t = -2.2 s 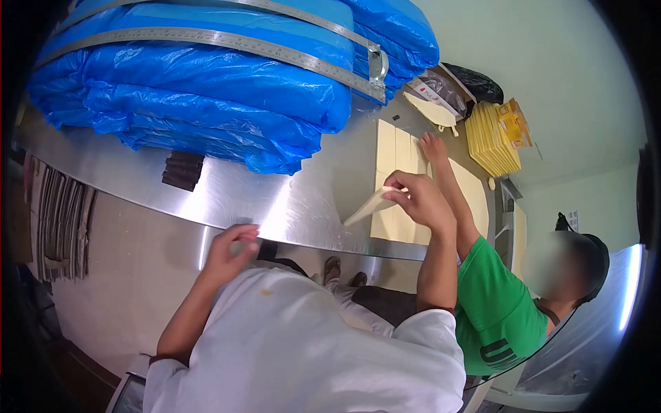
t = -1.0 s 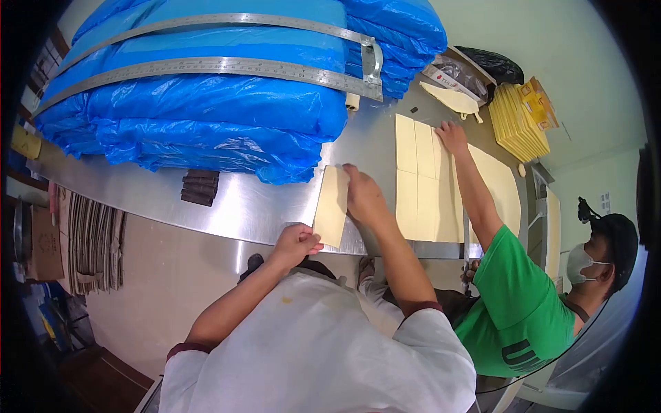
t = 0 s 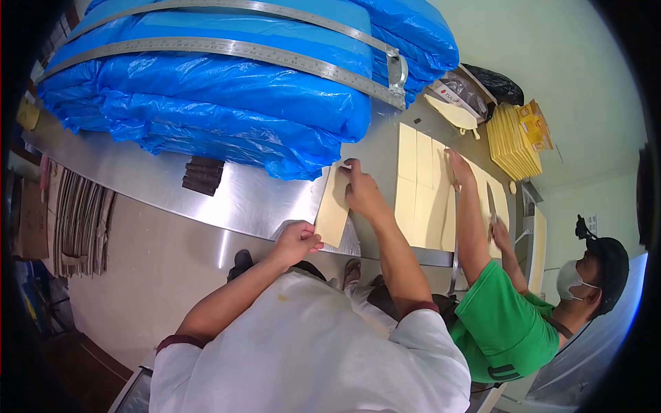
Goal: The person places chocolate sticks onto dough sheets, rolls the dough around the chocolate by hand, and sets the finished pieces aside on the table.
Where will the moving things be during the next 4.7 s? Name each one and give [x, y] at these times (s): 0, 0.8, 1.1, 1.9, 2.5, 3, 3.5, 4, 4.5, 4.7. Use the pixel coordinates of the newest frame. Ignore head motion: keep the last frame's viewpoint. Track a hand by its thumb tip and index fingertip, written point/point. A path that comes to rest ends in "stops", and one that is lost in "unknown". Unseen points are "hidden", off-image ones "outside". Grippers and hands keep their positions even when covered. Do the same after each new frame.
dark chocolate stick: [198, 189] [198, 189] [198, 189] [198, 189] [198, 189] [202, 190] [312, 242] [325, 239] stops
dark chocolate stick: [199, 183] [199, 183] [199, 183] [199, 183] [199, 183] [202, 184] [281, 229] [272, 211] stops
left hand: [318, 237]/[319, 234] [319, 236]/[319, 235] [320, 240]/[320, 236] [268, 236]/[270, 226] [194, 190]/[189, 174] [190, 186]/[188, 181] [269, 232]/[270, 221] [314, 247]/[320, 235] stops
right hand: [355, 187]/[348, 163] [363, 188]/[360, 167] [355, 187]/[350, 166] [338, 183]/[336, 159] [283, 208]/[279, 198] [218, 196]/[219, 185] [316, 247]/[320, 240] [333, 247]/[337, 241] stops

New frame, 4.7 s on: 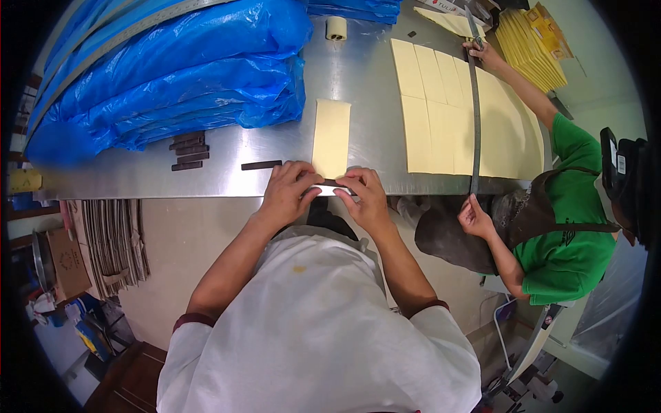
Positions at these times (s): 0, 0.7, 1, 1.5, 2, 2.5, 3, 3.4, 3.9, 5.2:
pale yellow dough piece: [332, 140] [332, 139] [332, 137] [332, 135] [335, 131] [330, 116] [331, 135] stops
dark chocolate stick: [329, 183] [331, 169] hidden hidden hidden hidden hidden hidden hidden hidden
dark chocolate stick: [261, 165] [261, 165] [261, 165] [261, 165] [255, 166] [291, 134] [336, 173] [329, 168] [330, 167] [331, 156]
left hand: [317, 192]/[320, 182] [318, 167]/[317, 162] [322, 172]/[323, 164] [325, 177]/[326, 165] [318, 181]/[321, 160] [320, 175]/[320, 160] [324, 178]/[324, 166] [325, 177]/[324, 162] [324, 178]/[324, 163] [325, 166]/[321, 155]
right hand: [339, 191]/[341, 181] [344, 174]/[345, 166] [333, 178]/[331, 167] [336, 178]/[336, 164] [264, 166]/[261, 155] [288, 146]/[286, 129] [337, 179]/[337, 168] [328, 175]/[329, 164] [339, 179]/[341, 166] [341, 166]/[342, 154]

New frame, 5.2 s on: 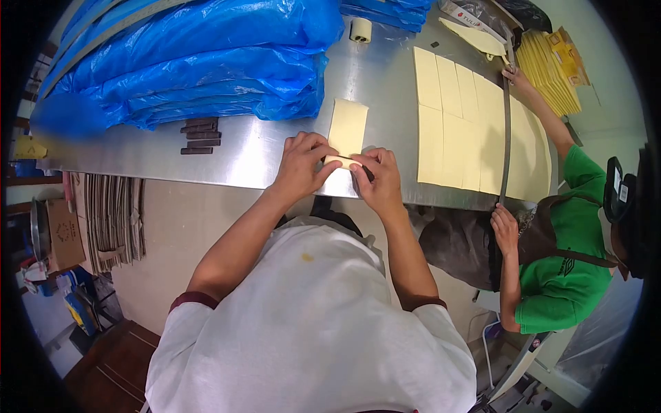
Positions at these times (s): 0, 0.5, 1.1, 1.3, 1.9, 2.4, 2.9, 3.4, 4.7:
pale yellow dough piece: [347, 136] [347, 132] [349, 123] [348, 121] [347, 109] [344, 104] [348, 100] [343, 104] [349, 111]
left hand: [337, 166]/[334, 155] [341, 159]/[338, 148] [349, 145]/[346, 129] [349, 141]/[344, 123] [351, 142]/[353, 113] [353, 146]/[352, 111] [359, 141]/[354, 108] [351, 151]/[348, 118] [347, 117]/[347, 120]
right hand: [353, 168]/[356, 157] [351, 165]/[354, 151] [353, 148]/[354, 134] [355, 144]/[355, 130] [358, 123]/[356, 110] [361, 108]/[357, 98] [358, 92]/[355, 91] [350, 91]/[344, 85] [327, 85]/[327, 76]

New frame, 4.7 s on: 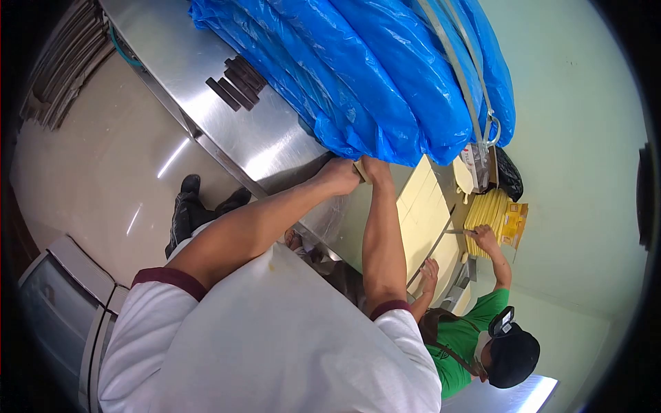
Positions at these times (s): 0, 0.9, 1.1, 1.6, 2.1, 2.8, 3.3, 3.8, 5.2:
pale yellow dough piece: [360, 170] [358, 170] [360, 170] [355, 172] [354, 170] [370, 172] [369, 171] [376, 170] [432, 163]
left hand: [360, 176]/[355, 176] [350, 182]/[354, 157] [350, 182]/[354, 157] [350, 183]/[354, 160] [347, 184]/[351, 160] [368, 188]/[374, 142] [372, 183]/[376, 139] [380, 186]/[380, 136] [427, 177]/[445, 145]
right hand: [360, 138]/[362, 129] [362, 137]/[366, 128] [362, 137]/[367, 127] [356, 141]/[366, 126] [349, 148]/[370, 127] [393, 202]/[398, 195] [387, 204]/[396, 198] [390, 206]/[397, 200] [400, 210]/[407, 201]

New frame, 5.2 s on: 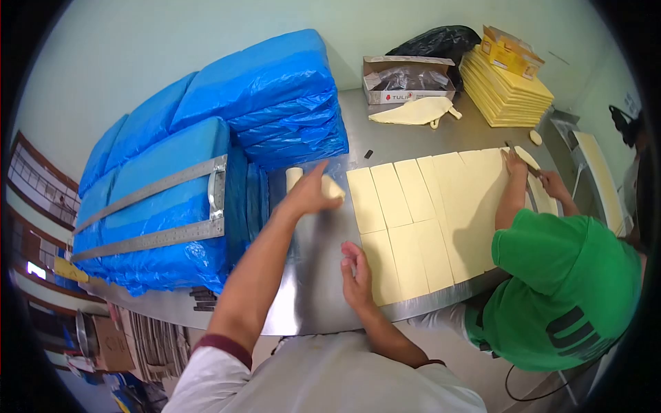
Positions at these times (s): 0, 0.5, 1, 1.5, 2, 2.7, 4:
pale yellow dough piece: [330, 189] [316, 174] stops
pale yellow dough piece: [366, 200] [366, 200] [366, 200] [366, 200] [372, 195] [324, 222] [314, 294]
left hand: [339, 205]/[323, 160] [315, 191]/[323, 152] [317, 196]/[324, 155] [341, 296]/[344, 273] [250, 344]/[247, 334] [269, 345]/[270, 337] [303, 331]/[287, 301]
right hand: [342, 260]/[347, 243] [324, 274]/[333, 254] [322, 275]/[331, 253] [359, 190]/[359, 177] [354, 176]/[355, 166] [330, 241]/[328, 233] [308, 269]/[299, 252]

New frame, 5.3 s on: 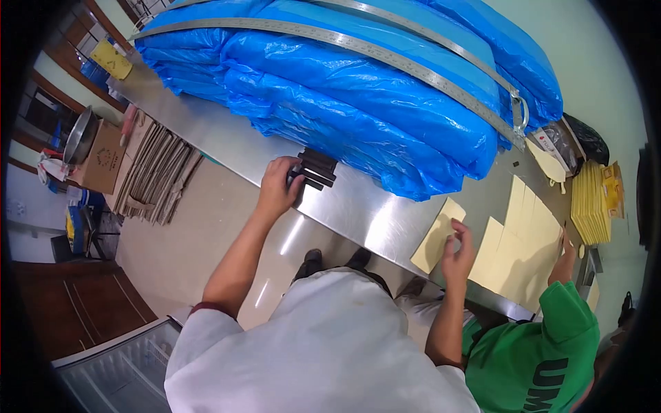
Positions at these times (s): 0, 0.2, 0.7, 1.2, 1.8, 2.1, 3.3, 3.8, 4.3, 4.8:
dark chocolate stick: [306, 182] [308, 183] [326, 196] [418, 264] [420, 263] [419, 263] [419, 247] [418, 247] hidden hidden
dark chocolate stick: [317, 179] [319, 181] [320, 187] [317, 190] [317, 190] [317, 190] [316, 188] [402, 248] [429, 254] [430, 254]
left hand: [303, 179]/[300, 163] [310, 191]/[313, 176] [329, 205]/[329, 200] [413, 259]/[416, 258] [414, 261]/[419, 257] [414, 267]/[421, 258] [315, 191]/[312, 177] [388, 244]/[389, 242] [423, 260]/[431, 250] [422, 259]/[429, 249]
right hand: [451, 239]/[454, 224] [427, 245]/[429, 232] [398, 260]/[404, 247] [429, 272]/[433, 265] [435, 271]/[437, 267] [428, 274]/[436, 267] [428, 262]/[433, 252] [427, 263]/[446, 249] [432, 262]/[439, 254] [432, 263]/[440, 254]

